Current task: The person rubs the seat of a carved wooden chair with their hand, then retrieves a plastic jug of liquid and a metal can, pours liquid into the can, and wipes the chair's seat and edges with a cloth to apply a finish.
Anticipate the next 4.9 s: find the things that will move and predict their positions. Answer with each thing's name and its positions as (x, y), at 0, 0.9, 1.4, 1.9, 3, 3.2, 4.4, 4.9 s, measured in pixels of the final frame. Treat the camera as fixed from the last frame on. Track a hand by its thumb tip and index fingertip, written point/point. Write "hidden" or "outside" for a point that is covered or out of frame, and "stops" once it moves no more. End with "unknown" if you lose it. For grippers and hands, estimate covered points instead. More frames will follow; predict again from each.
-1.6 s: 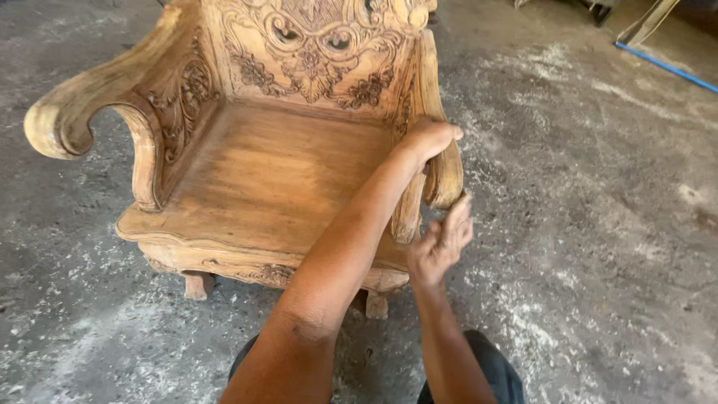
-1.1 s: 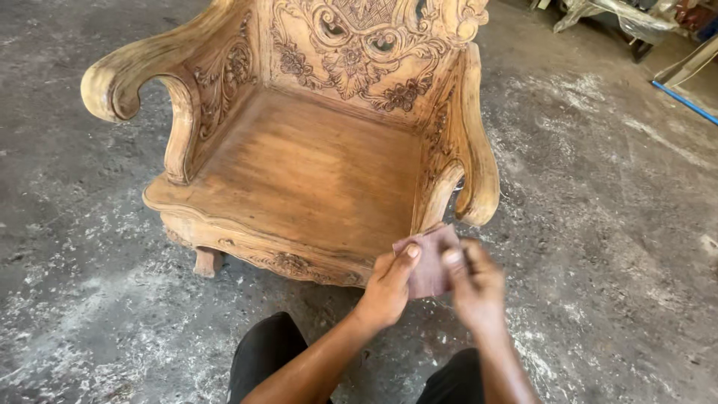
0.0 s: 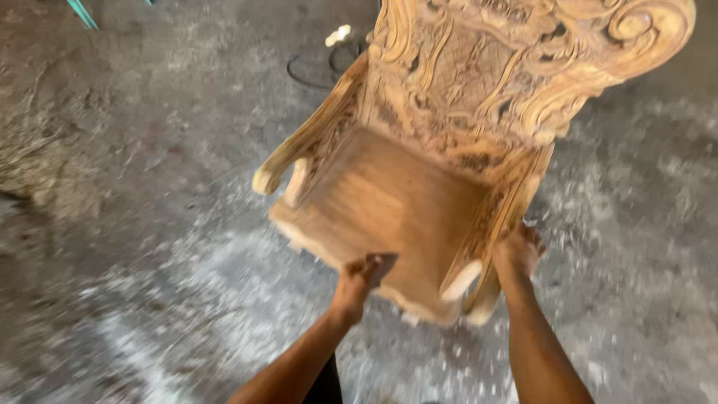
sandpaper piece: (383, 265) (379, 191) outside hidden hidden hidden hidden hidden
left hand: (380, 259)/(390, 257) (151, 142)/(163, 144) (122, 32)/(128, 32) outside outside outside outside outside
right hand: (497, 225)/(506, 222) (371, 179)/(397, 183) (255, 1)/(265, 12) outside outside outside outside outside

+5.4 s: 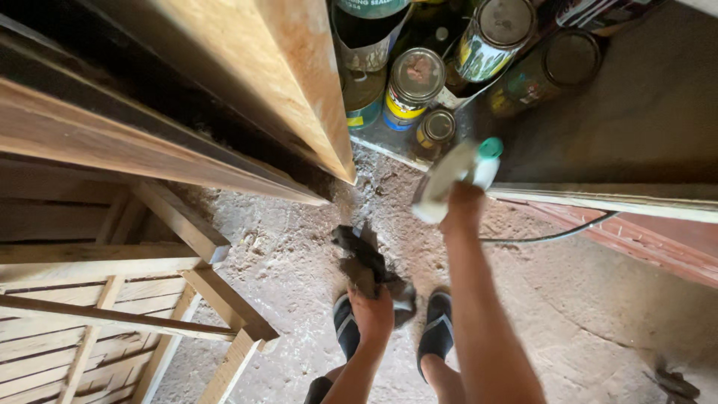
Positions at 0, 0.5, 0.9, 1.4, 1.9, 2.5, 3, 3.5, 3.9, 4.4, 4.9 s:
gray-brown cloth rag: (368, 267) (342, 262) (327, 250) (330, 228) stops
white plastic jug: (452, 180) (389, 244) (393, 251) (393, 251) (392, 249) (387, 247) (385, 259) (395, 245) (393, 247) (394, 242) (388, 247)
green jug cap: (490, 148) (377, 239) (377, 240) (377, 240) (376, 239) (367, 231) (379, 236) (405, 227) (398, 234) stops
tall round tin with brown lid: (495, 37) (495, 37) (495, 37) (508, 104) (479, 153) (489, 155) stops
open rectangular metal can: (600, 11) (600, 11) (600, 11) (600, 11) (600, 11) hidden hidden hidden hidden (518, 114) (435, 303)
wooden stirring stick: hidden hidden hidden hidden hidden hidden hidden hidden hidden (499, 71) (485, 230)
left hand: (382, 278)/(358, 265) (358, 284)/(334, 272) (343, 272)/(319, 260) (384, 252)/(358, 231) (395, 257)/(371, 250) (402, 242)/(396, 250) (400, 258)/(395, 263) (417, 252)/(399, 254) (418, 243)/(393, 250) (415, 253)/(385, 236) (420, 342)/(400, 297)
right hand: (457, 174)/(456, 176) (392, 256)/(397, 248) (443, 99)/(502, 57) (469, 105)/(563, 87) (449, 156)/(512, 141) (446, 135)/(474, 116) (421, 189)/(428, 177) (570, 24)/(552, 25) outside (508, 176)/(524, 142) (479, 356)/(514, 313)

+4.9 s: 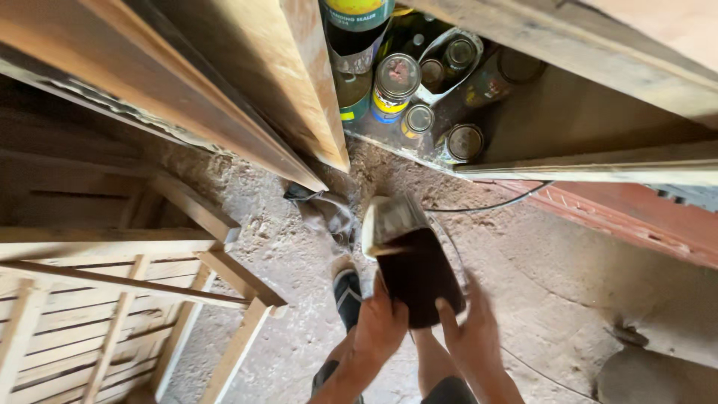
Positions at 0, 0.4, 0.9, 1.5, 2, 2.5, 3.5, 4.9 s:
open rectangular metal can: (411, 264) (449, 326) (455, 326) (429, 292) (426, 275) (436, 273) stops
wooden stirring stick: (449, 205) (444, 302) (461, 306) (485, 343) (472, 327) (502, 330) (405, 173) (412, 166)
left hand: (400, 297)/(384, 264) (427, 355)/(412, 311) (438, 349)/(434, 310) (422, 307)/(410, 285) (422, 293)/(410, 268) (407, 293)/(399, 274) (398, 212)/(399, 200) (408, 217)/(407, 205)
right hand: (445, 302)/(472, 268) (433, 326)/(446, 316) (462, 321)/(468, 315) (504, 376)/(503, 368) (499, 359)/(505, 352) (574, 400)/(564, 388) outside (419, 16)/(428, 13)

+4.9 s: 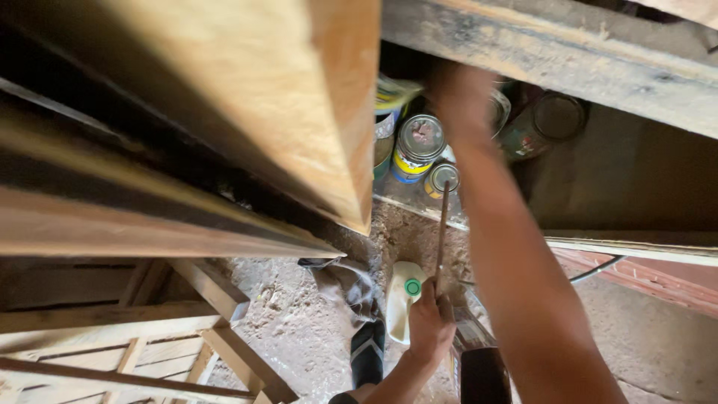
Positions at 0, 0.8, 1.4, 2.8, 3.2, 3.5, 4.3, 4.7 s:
wooden stirring stick: (442, 236) (426, 234) (390, 242) outside outside outside (328, 381) outside
green and yellow pail with a tin inside: hidden hidden (532, 162) outside outside outside outside outside
left hand: (441, 295)/(439, 280) (429, 277)/(430, 267) (438, 289)/(431, 278) outside outside outside outside outside
right hand: (443, 82)/(452, 79) (445, 38)/(458, 12) (513, 230)/(516, 204) outside outside outside outside outside

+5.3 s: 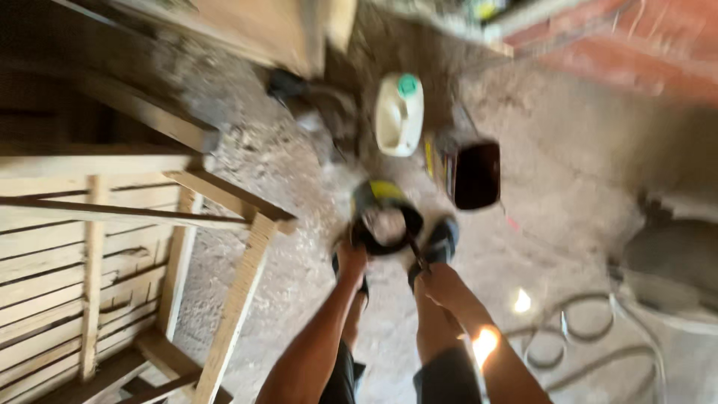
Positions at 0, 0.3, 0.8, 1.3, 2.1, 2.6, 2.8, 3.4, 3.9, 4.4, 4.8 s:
white plastic jug: (399, 114) (399, 114) (399, 114) (399, 114) (396, 111) (412, 272) (442, 293) (485, 272) (486, 259) (491, 247) (485, 248)
green jug cap: (407, 84) (407, 84) (407, 84) (407, 84) (400, 86) (429, 158) (439, 184) (468, 256) (453, 223) (416, 287) (426, 288)
green and yellow pail with a tin inside: (385, 219) (392, 223) outside hidden hidden hidden hidden hidden hidden hidden hidden
left hand: (363, 233)/(356, 203) (360, 243)/(359, 212) outside outside (373, 135)/(370, 105) (384, 268)/(411, 255) (407, 299)/(421, 283) (463, 271)/(474, 262) (475, 225)/(458, 223) (426, 289)/(422, 262) (440, 293)/(426, 269)
right hand: (414, 258)/(420, 273) (482, 221)/(470, 204) (458, 219)/(457, 209) (444, 204)/(448, 189) (392, 105)/(404, 104) (423, 284)/(424, 276) (453, 319)/(447, 302) (488, 289)/(487, 280) (500, 267)/(499, 260) (491, 224)/(495, 234) (481, 211)/(488, 213)

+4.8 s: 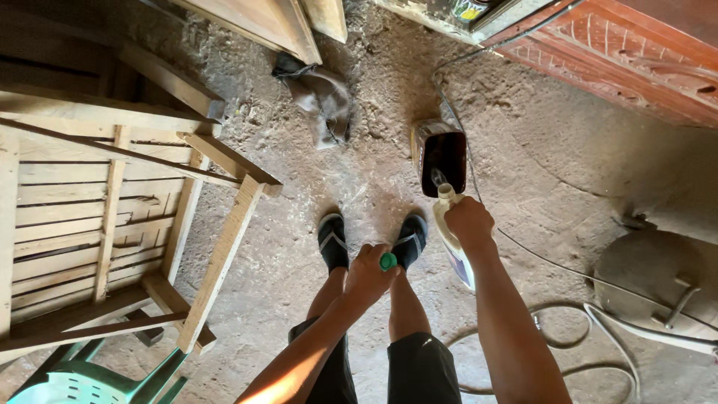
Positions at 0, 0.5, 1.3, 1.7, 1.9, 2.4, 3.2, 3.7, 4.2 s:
green jug cap: (388, 261) (395, 258) (406, 255) (411, 249) (413, 248) (413, 244) (414, 255) (420, 261) (412, 250)
left hand: (398, 267)/(390, 244) (404, 265)/(396, 241) (415, 265)/(406, 240) (421, 257)/(411, 234) (423, 257)/(413, 234) (421, 253)/(413, 230) (423, 265)/(414, 241) (430, 270)/(419, 248) (419, 257)/(413, 236)

